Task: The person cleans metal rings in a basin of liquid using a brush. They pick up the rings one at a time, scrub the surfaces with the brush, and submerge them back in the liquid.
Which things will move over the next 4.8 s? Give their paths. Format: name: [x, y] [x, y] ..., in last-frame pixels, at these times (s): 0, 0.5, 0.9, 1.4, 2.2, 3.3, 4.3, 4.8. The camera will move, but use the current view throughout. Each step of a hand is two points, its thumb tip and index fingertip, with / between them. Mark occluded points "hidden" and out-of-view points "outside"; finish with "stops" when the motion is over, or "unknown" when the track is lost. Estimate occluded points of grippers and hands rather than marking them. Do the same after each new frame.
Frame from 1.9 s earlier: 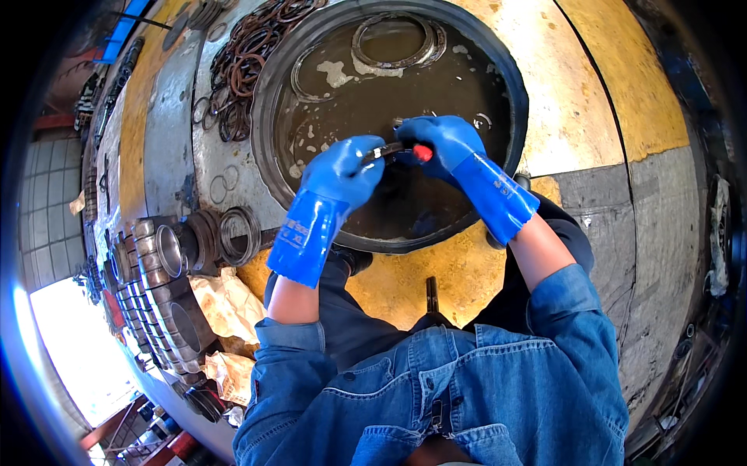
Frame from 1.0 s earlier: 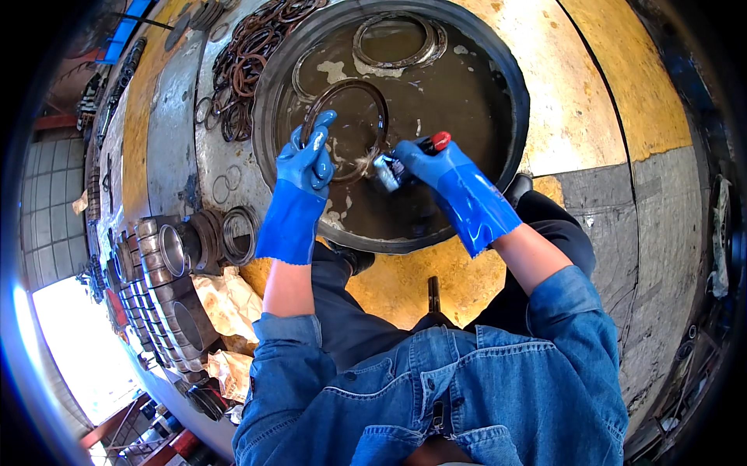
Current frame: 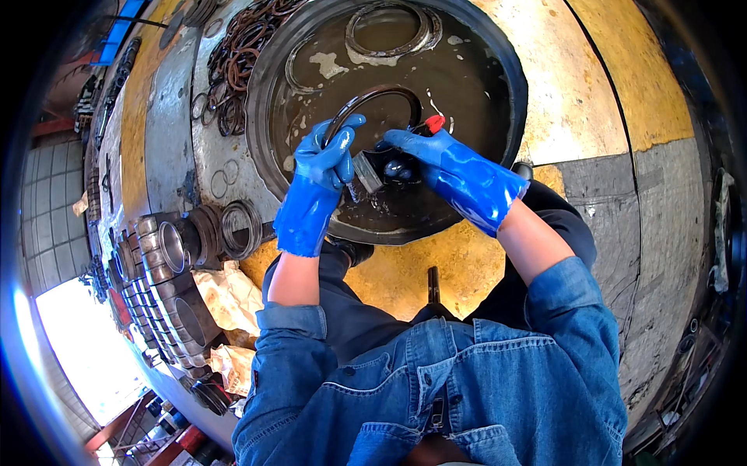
black brush with red-tipped handle: [399, 149] [414, 136] [393, 156] [433, 117] [400, 159] [421, 130] [421, 103] [470, 78]
dark metal ring: [373, 128] [335, 124] [344, 118] [339, 130] [333, 121] [324, 132] [411, 151] [194, 22]
left hand: [346, 131]/[351, 119] [318, 120]/[319, 110] [312, 120]/[320, 108] [310, 124]/[320, 113] [300, 122]/[317, 112] [364, 157]/[353, 155] [418, 205]/[417, 196] [239, 38]/[231, 22]
right hand: [392, 140]/[384, 146] [399, 136]/[403, 135] [378, 150]/[380, 159] [417, 115]/[414, 119] [396, 149]/[400, 165] [413, 135]/[406, 124] [412, 102]/[410, 93] [457, 72]/[456, 73]

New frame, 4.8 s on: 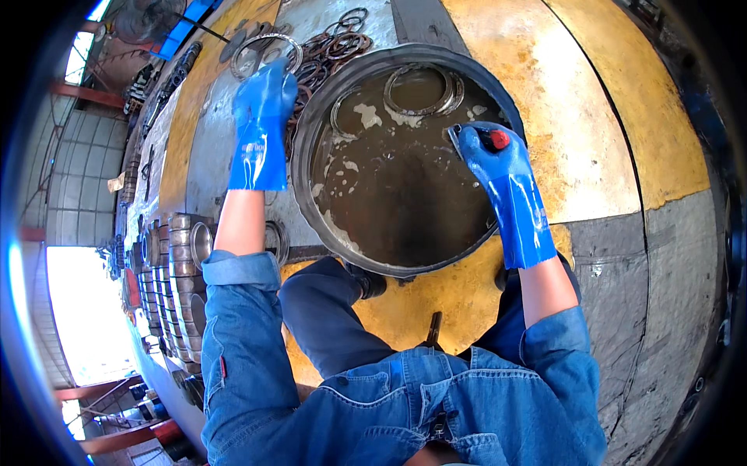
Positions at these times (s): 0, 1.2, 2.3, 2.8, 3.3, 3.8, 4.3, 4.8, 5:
black brush with red-tipped handle: [479, 140] [428, 192] [436, 156] [386, 182] [434, 149] [392, 221] [420, 191] [446, 166] [410, 187]
dark metal ring: hidden [359, 177] [401, 195] [389, 185] [400, 182] [391, 187] [375, 163] [373, 189] [377, 192]
left hand: [301, 81]/[295, 66] [335, 175]/[327, 164] [380, 193]/[377, 185] [374, 189]/[368, 178] [379, 180]/[378, 182] [366, 174]/[370, 186] [353, 162]/[353, 163] [360, 169]/[360, 175] [368, 172]/[366, 178]
right hand: [467, 135]/[468, 135] [420, 194]/[423, 191] [424, 156]/[423, 159] [382, 178]/[375, 169] [419, 150]/[418, 147] [386, 229]/[375, 220] [404, 194]/[404, 191] [436, 173]/[438, 168] [409, 185]/[403, 171]

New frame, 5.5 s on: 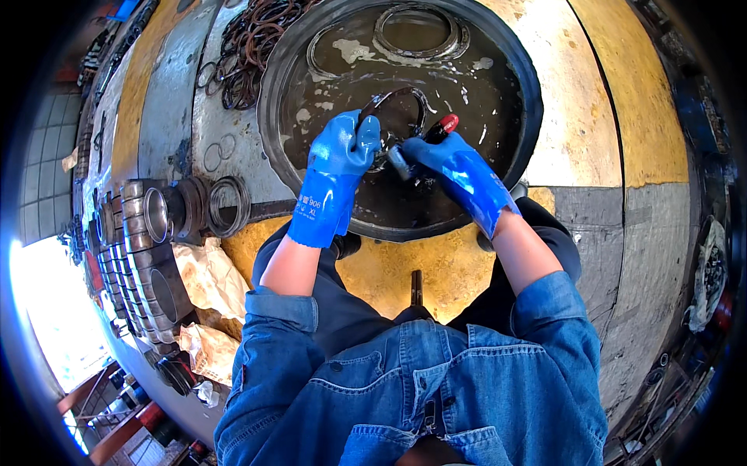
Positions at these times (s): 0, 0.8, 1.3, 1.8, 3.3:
black brush with red-tipped handle: [421, 146] [405, 150] [419, 153] [428, 141] [408, 151]
dark metal ring: [389, 128] [395, 132] [394, 126] [373, 96] [376, 122]
left hand: [373, 123]/[366, 123] [372, 118]/[363, 120] [376, 123]/[365, 117] [312, 101]/[332, 106] [362, 113]/[368, 116]
right hand: [406, 144]/[406, 151] [409, 141]/[400, 114] [402, 145]/[397, 150] [416, 126]/[411, 135] [397, 142]/[396, 149]

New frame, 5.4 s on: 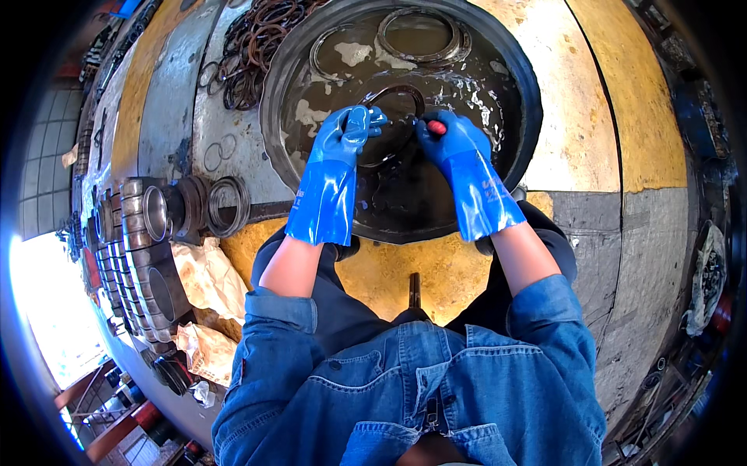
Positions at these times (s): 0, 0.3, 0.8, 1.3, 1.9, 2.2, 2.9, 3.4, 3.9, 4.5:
black brush with red-tipped handle: [430, 128] [409, 153] [484, 116] [386, 147] [396, 132] [442, 105] [424, 111] [406, 124] [399, 179] [404, 150]
dark metal ring: [385, 126] [384, 126] [391, 128] [371, 141] [380, 134] [385, 135] [392, 126] [382, 128] [380, 145] [354, 116]
left hand: [363, 115]/[372, 114] [360, 114]/[365, 112] [368, 126]/[369, 107] [335, 118]/[341, 110] [358, 126]/[360, 116] [366, 128]/[367, 118] [338, 116]/[355, 116] [341, 113]/[357, 118] [349, 117]/[361, 130] [313, 101]/[330, 108]
right hand: [419, 129]/[424, 122] [396, 154]/[401, 161] [464, 108]/[461, 109] [380, 152]/[377, 141] [388, 135]/[379, 119] [429, 101]/[425, 105] [407, 98]/[397, 100] [388, 123]/[381, 128] [403, 186]/[407, 183] [392, 153]/[395, 144]

